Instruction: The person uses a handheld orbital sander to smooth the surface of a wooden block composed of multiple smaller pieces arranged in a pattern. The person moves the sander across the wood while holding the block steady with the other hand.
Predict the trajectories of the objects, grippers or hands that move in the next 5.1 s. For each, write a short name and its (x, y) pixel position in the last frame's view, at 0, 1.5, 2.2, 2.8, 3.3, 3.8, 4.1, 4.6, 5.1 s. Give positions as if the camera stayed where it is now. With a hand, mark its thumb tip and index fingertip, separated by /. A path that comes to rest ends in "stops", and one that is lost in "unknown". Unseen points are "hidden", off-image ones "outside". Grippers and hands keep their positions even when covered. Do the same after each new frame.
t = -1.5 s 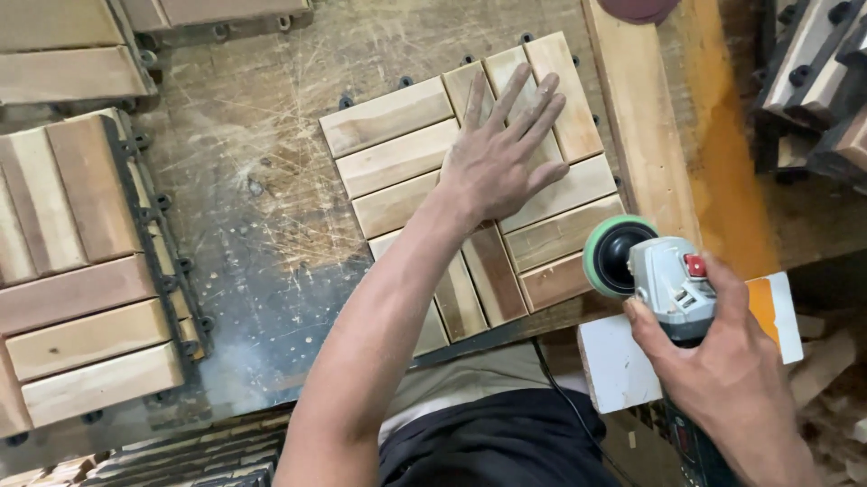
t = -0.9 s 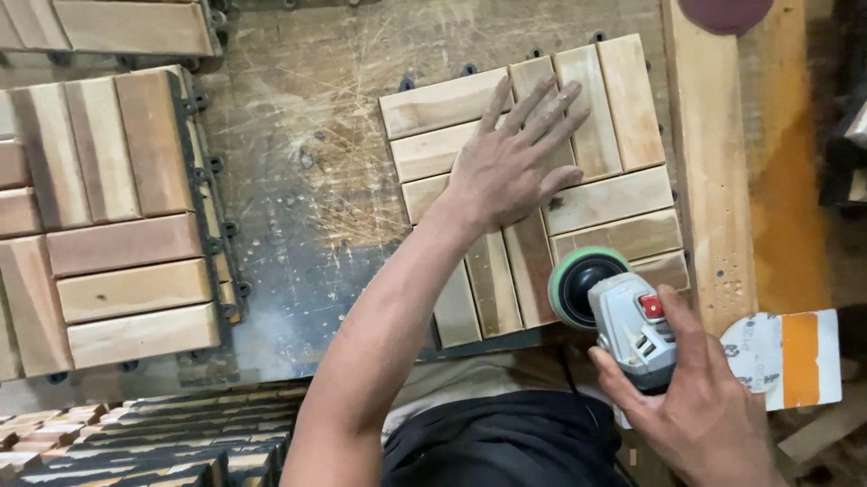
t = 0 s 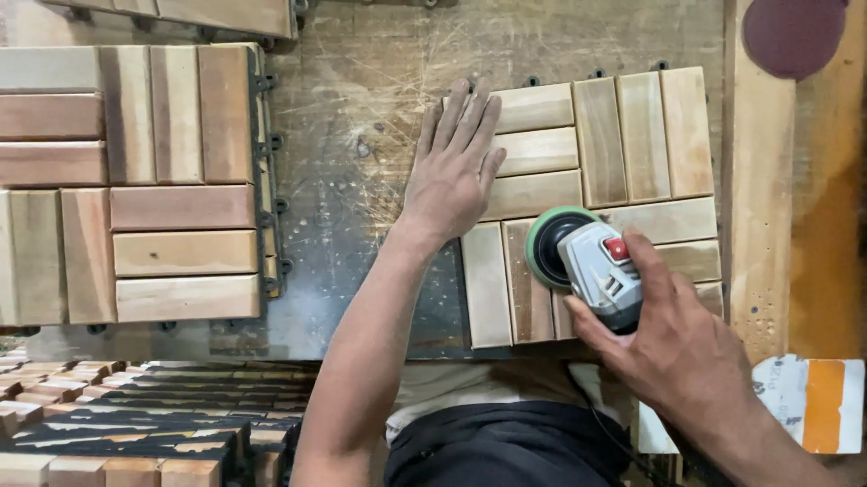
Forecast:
handheld orbital sander with green pad: (600, 273) (544, 375) (521, 287) (542, 169) (681, 155) (706, 126) (588, 149) (501, 154) (492, 104)
left hand: (502, 151)/(495, 99) (491, 372)/(419, 284) (487, 377)/(399, 277) (501, 290)/(415, 224) (492, 182)/(433, 129) (565, 236)/(506, 151) (558, 280)/(498, 202) (551, 309)/(485, 243) (548, 242)/(463, 176)
right hand: (571, 317)/(625, 230) (535, 420)/(552, 321) (508, 337)/(525, 237) (516, 210)/(554, 131) (638, 160)/(708, 124) (666, 127)/(740, 105) (546, 164)/(607, 119) (469, 181)/(518, 120) (459, 125)/(512, 78)

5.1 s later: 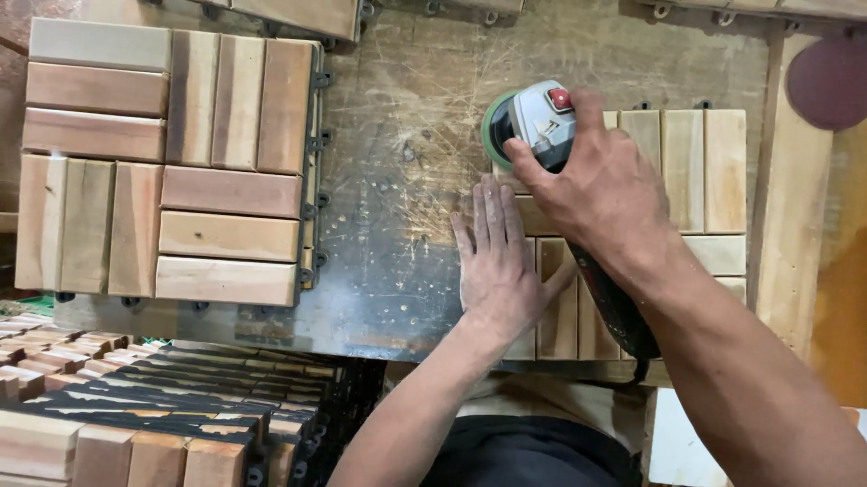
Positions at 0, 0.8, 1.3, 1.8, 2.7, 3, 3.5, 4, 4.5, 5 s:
handheld orbital sander with green pad: (546, 126) (676, 109) (799, 101) (822, 168) (723, 236) (700, 219) (692, 139) (729, 108) (815, 138) (827, 232)
left hand: (578, 263)/(503, 191) (602, 209)/(531, 116) (645, 204)/(621, 107) (656, 200)/(640, 105) (578, 183)/(553, 119) (576, 172)/(541, 112) (577, 172)/(543, 109) (592, 176)/(549, 107) (639, 190)/(654, 125) (643, 187)/(656, 126)
right hand: (513, 142)/(567, 104) (640, 112)/(698, 91) (763, 99)/(829, 85) (783, 166)/(850, 154) (684, 246)/(754, 214) (658, 232)/(735, 200) (651, 153)/(726, 123) (684, 120)/(759, 96) (773, 141)/(848, 128) (785, 236)/(860, 226)

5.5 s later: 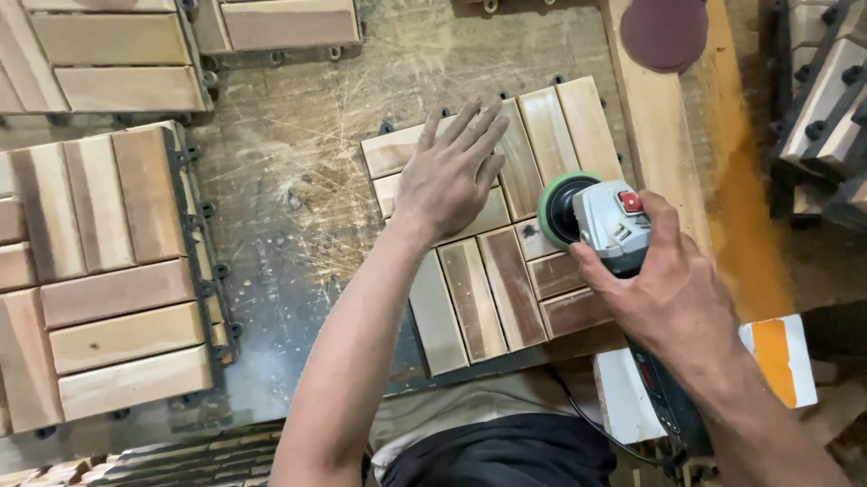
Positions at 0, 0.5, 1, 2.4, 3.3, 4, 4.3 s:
handheld orbital sander with green pad: (615, 226) (577, 264) (666, 252) (701, 316) (649, 338) (639, 322) (606, 304)
left hand: (507, 159)/(508, 117) (481, 139)/(470, 103) (479, 139)/(468, 102) (480, 141)/(468, 106) (480, 142)/(471, 106) stops
right hand: (580, 249)/(644, 198) (544, 302)/(605, 227) (630, 270)/(696, 231) (659, 334)/(738, 298) (610, 361)/(678, 300) (598, 350)/(662, 292) (571, 332)/(635, 264)

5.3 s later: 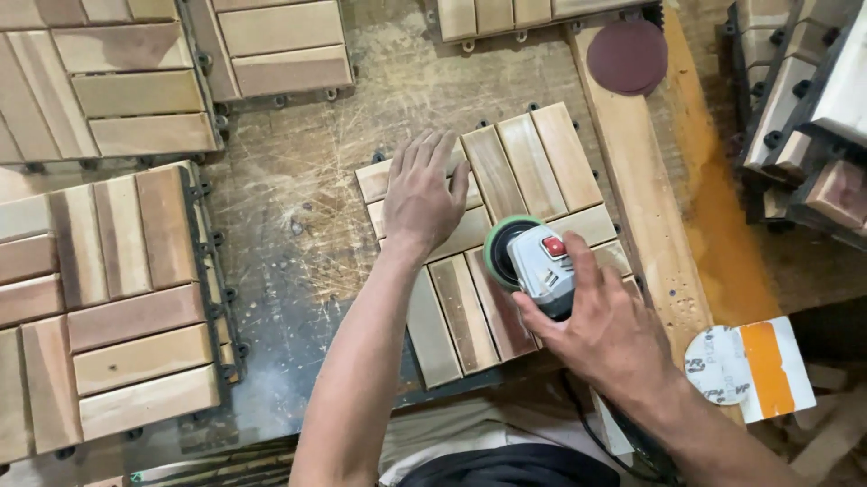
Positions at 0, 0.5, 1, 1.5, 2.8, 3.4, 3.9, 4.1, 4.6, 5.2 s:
handheld orbital sander with green pad: (542, 268) (648, 224) (536, 277) (588, 302) (569, 387) (529, 307) (489, 286) (487, 327) (492, 374) (471, 344)
left hand: (464, 164)/(455, 134) (466, 164)/(454, 132) (468, 163)/(455, 133) (463, 161)/(456, 133) (461, 163)/(453, 133) (405, 144)/(420, 119) (366, 138)/(401, 115) (372, 138)/(403, 116) (343, 170)/(357, 141) (314, 179)/(332, 156)
right hand: (519, 303)/(565, 232) (610, 236)/(679, 206) (510, 319)/(556, 240) (555, 344)/(608, 267) (543, 419)/(589, 344) (512, 357)/(545, 270) (472, 332)/(502, 250) (478, 377)/(495, 277) (486, 410)/(498, 322) (469, 393)/(476, 294)

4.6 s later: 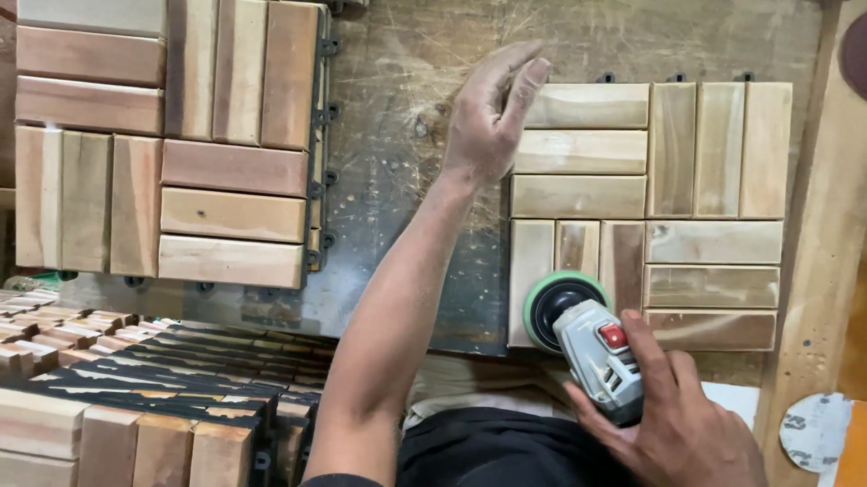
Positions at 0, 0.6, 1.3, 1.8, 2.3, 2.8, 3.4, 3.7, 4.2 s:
handheld orbital sander with green pad: (599, 358) (585, 320) (647, 237) (623, 293) (587, 347) (626, 261) (625, 275) (654, 231) (643, 242)
left hand: (534, 73)/(540, 44) (488, 74)/(501, 53) (515, 89)/(522, 68) stops
right hand: (572, 390)/(633, 309) (560, 367)/(613, 270) (609, 281)/(680, 203) (592, 340)/(655, 247) (561, 391)/(617, 295) (592, 306)/(655, 221) (592, 325)/(658, 233) (609, 275)/(683, 202) (603, 287)/(677, 204)

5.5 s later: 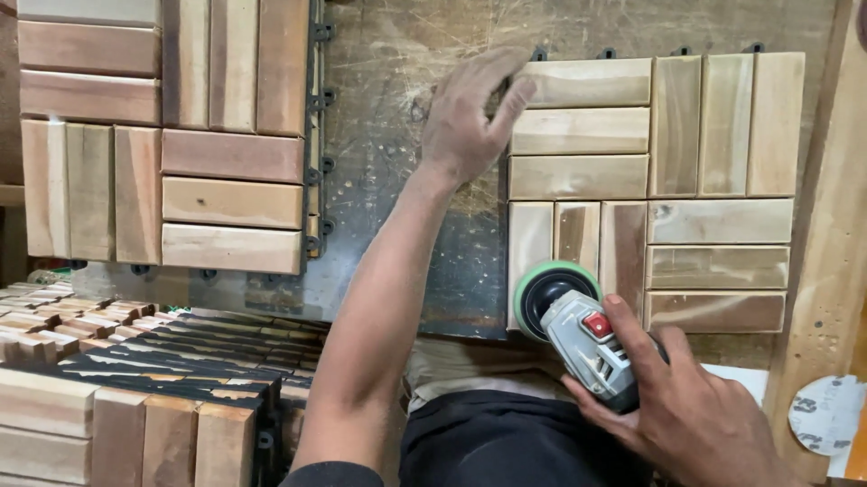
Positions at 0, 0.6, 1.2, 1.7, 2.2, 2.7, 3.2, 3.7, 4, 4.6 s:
handheld orbital sander with green pad: (591, 349) (777, 216) (702, 170) (657, 136) (584, 125) (636, 59) (844, 41) (643, 46) (595, 46) (568, 77)
left hand: (529, 87)/(528, 51) (591, 128)/(588, 66) (570, 204)/(534, 144) (536, 198)/(500, 142) (524, 212)/(470, 150) (573, 206)/(510, 142) (590, 205)/(536, 136) (583, 202)/(527, 136) (582, 210)/(516, 142) (583, 215)/(509, 146)
right hand: (573, 387)/(612, 295) (729, 241)/(817, 186) (660, 184)/(735, 132) (607, 156)/(695, 106) (544, 148)/(617, 93) (595, 90)/(671, 43) (792, 47)/outside (598, 66)/(675, 21) (551, 69)/(627, 22) (528, 109)/(598, 43)

